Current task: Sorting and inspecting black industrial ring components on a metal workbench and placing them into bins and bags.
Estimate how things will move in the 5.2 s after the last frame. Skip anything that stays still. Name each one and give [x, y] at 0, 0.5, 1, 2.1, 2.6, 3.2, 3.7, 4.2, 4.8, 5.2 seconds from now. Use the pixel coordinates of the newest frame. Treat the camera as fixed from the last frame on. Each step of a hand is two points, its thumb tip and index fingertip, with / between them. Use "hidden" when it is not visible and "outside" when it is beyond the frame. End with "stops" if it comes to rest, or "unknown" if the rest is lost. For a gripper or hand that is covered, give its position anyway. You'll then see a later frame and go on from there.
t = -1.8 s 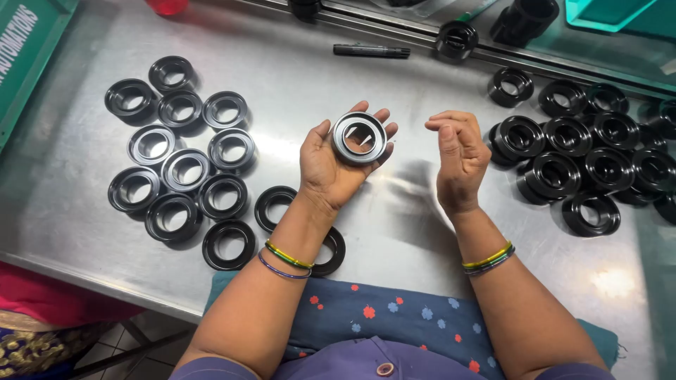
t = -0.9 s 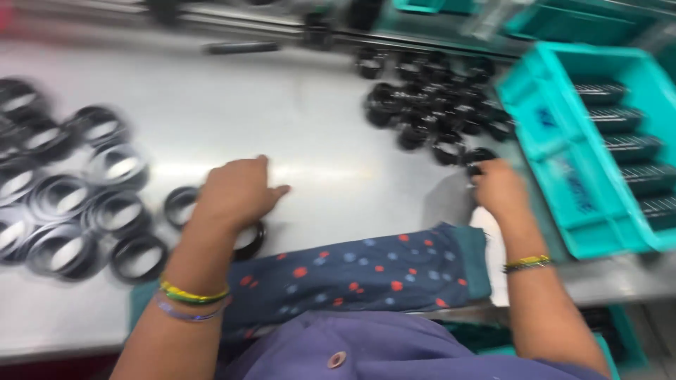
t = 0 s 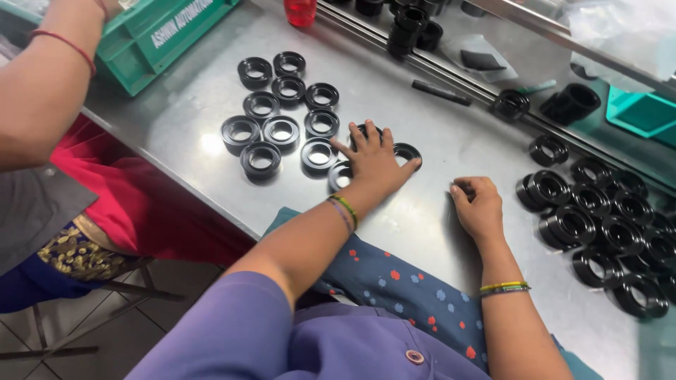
black metal ring: [405, 158] [410, 139] [410, 139] [416, 131] [463, 141] [468, 158] [475, 149] [472, 149] [467, 153] [450, 146]
black metal ring: [365, 138] [377, 126] stops
black metal ring: [344, 176] [384, 158] stops
black metal ring: [322, 96] [329, 91] [336, 86] [381, 95] stops
black metal ring: [288, 89] [288, 89] [304, 83] [350, 89] stops
black metal ring: [289, 63] [289, 63] [318, 57] [375, 68] stops
black metal ring: [255, 72] [255, 72] [287, 56] [345, 63] stops
left hand: [419, 166]/[386, 129] [359, 72]/[338, 48] [335, 85]/[318, 63] [432, 149]/[422, 140] [470, 156]/[469, 144] [447, 180]/[473, 156] [450, 176]/[472, 154] [448, 175]/[467, 156] [449, 134]/[469, 161] [419, 124]/[459, 130]
right hand: [453, 188]/[456, 183] [458, 183]/[460, 182] [453, 177]/[455, 177] [480, 153]/[480, 156] [499, 132]/[455, 141] [496, 140]/[458, 152] [468, 149]/[472, 131] [484, 144]/[468, 135] [484, 148]/[465, 168] [454, 165]/[460, 156]

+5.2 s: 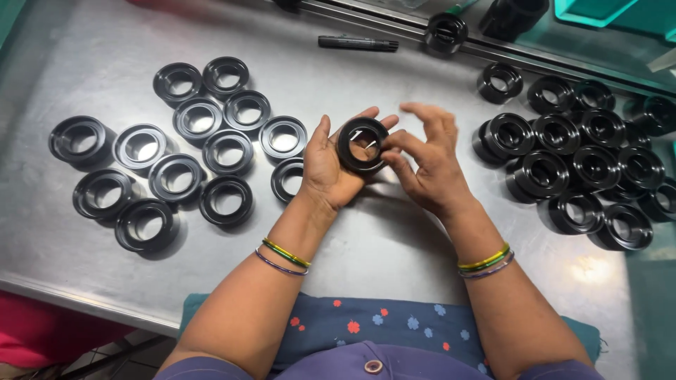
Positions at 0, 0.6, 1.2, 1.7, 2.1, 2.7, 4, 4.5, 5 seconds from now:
black metal ring: [362, 145] [464, 107] [480, 99] stops
black metal ring: [283, 138] [334, 129] [383, 121] [409, 139] [406, 136] [400, 137] [364, 133] [395, 113] [491, 83]
black metal ring: [247, 111] [247, 111] [247, 111] [247, 111] [247, 111] [247, 111] [247, 111] [247, 111] [276, 98]
left hand: [324, 115]/[374, 109] [340, 127]/[309, 97] [378, 129]/[379, 128] [386, 170]/[403, 138] [385, 165]/[403, 128] [381, 166]/[400, 132] [314, 106]/[375, 105] [328, 95]/[392, 107] [303, 116]/[283, 116]
right hand: [376, 163]/[380, 150] [440, 130]/[437, 113] [409, 124]/[376, 142] [405, 128]/[391, 116] [413, 121]/[392, 122] [409, 125]/[392, 123] [385, 164]/[383, 145] [395, 147]/[388, 127] [484, 103]/[480, 91]

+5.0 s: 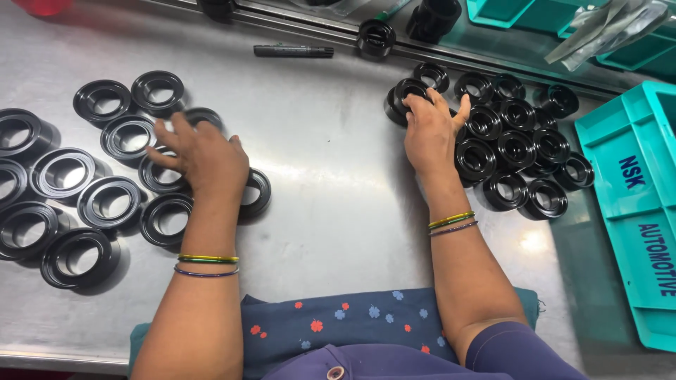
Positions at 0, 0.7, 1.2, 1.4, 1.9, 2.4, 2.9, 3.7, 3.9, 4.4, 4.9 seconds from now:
black metal ring: [201, 127] [321, 157] [331, 155] [331, 151] [330, 148] [313, 150] [294, 150] [386, 141] [387, 141] [391, 144] [393, 146]
black metal ring: [164, 172] [164, 172] [164, 172] [164, 172] [164, 172] [164, 172] [164, 172] [164, 172] [204, 164] [299, 137] [357, 156]
left hand: [235, 141]/[213, 143] [324, 174]/[327, 150] [329, 178]/[338, 150] [330, 177]/[336, 149] [326, 177]/[333, 150] [269, 131]/[304, 149] [256, 131]/[300, 122] [252, 144]/[204, 115] [268, 148]/[230, 116] [293, 122]/[312, 129] [335, 179]/[351, 147]
right hand: [410, 115]/[405, 104] [331, 153]/[320, 139] [333, 151]/[331, 126] [332, 145]/[322, 124] [340, 137]/[319, 131] [339, 151]/[326, 150] [313, 184]/[309, 165] [372, 146]/[382, 138] [366, 144]/[375, 134] [354, 140]/[350, 137] [364, 123]/[335, 144]

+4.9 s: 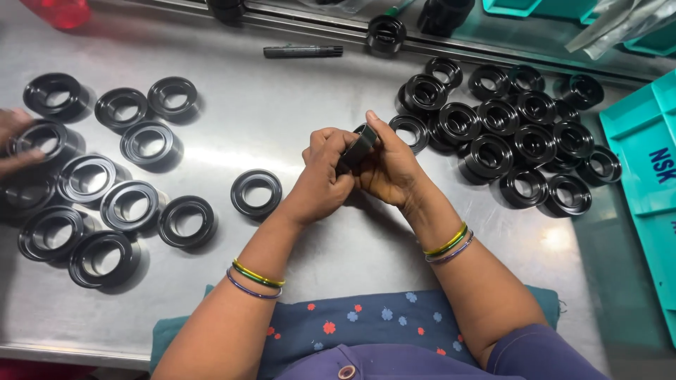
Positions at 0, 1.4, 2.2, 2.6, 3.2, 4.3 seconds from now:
black metal ring: [256, 193] [256, 193] [256, 193] [259, 196] [331, 143] [345, 151]
black metal ring: [358, 148] [322, 138] [320, 146] [369, 116] [385, 111] [385, 111]
left hand: [344, 174]/[360, 141] [285, 123]/[321, 139] [268, 118]/[316, 123] [306, 205]/[277, 195] [346, 163]/[337, 145] [342, 177]/[349, 146]
right hand: [374, 117]/[345, 139] [351, 140]/[340, 142] [325, 175]/[314, 151] [368, 138]/[359, 128] [359, 139]/[357, 124] [334, 162]/[340, 123]

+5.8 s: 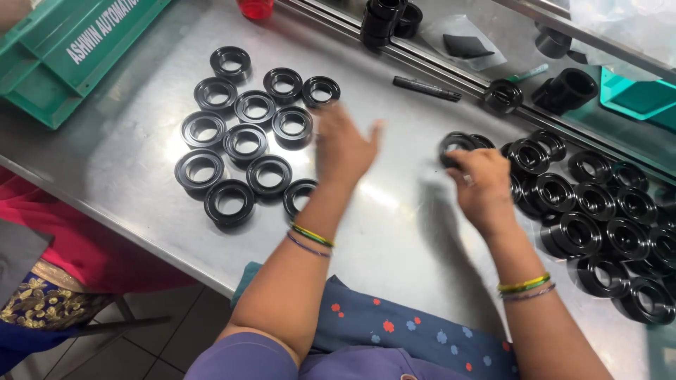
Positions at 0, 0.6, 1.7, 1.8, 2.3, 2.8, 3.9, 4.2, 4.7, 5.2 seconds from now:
black metal ring: [457, 149] [485, 150] [504, 153] stops
black metal ring: [293, 123] [422, 138] [467, 164] [477, 158] [450, 153] [486, 245] [519, 225] stops
black metal ring: [321, 92] [321, 92] [321, 92] [321, 92] [321, 92] [321, 92] [419, 180] [420, 185] [445, 166] [468, 161]
left hand: [379, 123]/[331, 101] [421, 143]/[414, 141] [436, 187]/[461, 165] [444, 185]/[458, 165] [427, 142]/[434, 153] [386, 143]/[361, 123] [410, 190]/[406, 171] [418, 194]/[405, 180] [434, 162]/[431, 162] [436, 189]/[449, 163]
right hand: [444, 174]/[443, 158] [464, 156]/[479, 139] [482, 146]/[443, 156] [455, 164]/[461, 135] [461, 163]/[445, 156] [486, 260]/[493, 246] [456, 225]/[459, 218] [463, 226]/[464, 220] [465, 171]/[450, 179] [443, 175]/[457, 143]

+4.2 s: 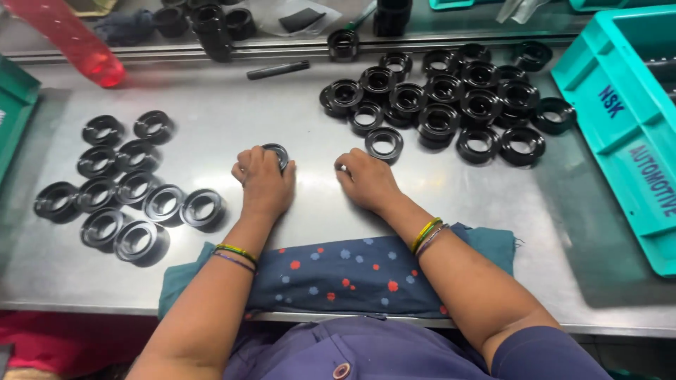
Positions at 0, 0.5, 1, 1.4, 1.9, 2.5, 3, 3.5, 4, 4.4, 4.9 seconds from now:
black metal ring: [271, 158] [279, 134] [283, 122] [297, 129] [294, 133] [297, 148] [326, 144] [332, 135] stops
black metal ring: [203, 208] [203, 208] [203, 208] [203, 208] [203, 208] [203, 208] [203, 209] [244, 160] [288, 149] stops
left hand: [293, 166]/[278, 160] [284, 134]/[285, 135] [300, 154]/[295, 128] [301, 161]/[302, 128] [304, 159]/[302, 132] [255, 132]/[286, 149] [253, 189]/[228, 183] [235, 151]/[249, 158] [292, 168]/[293, 151] [291, 170]/[287, 137] [297, 168]/[298, 139]
right hand: [339, 174]/[339, 168] [316, 128]/[316, 140] [272, 141]/[275, 109] [307, 109]/[295, 114] [284, 130]/[291, 109] [303, 131]/[302, 147] [327, 161]/[332, 154] [292, 172]/[291, 164] [301, 136]/[298, 132] [295, 132]/[284, 147] [293, 129]/[286, 133]

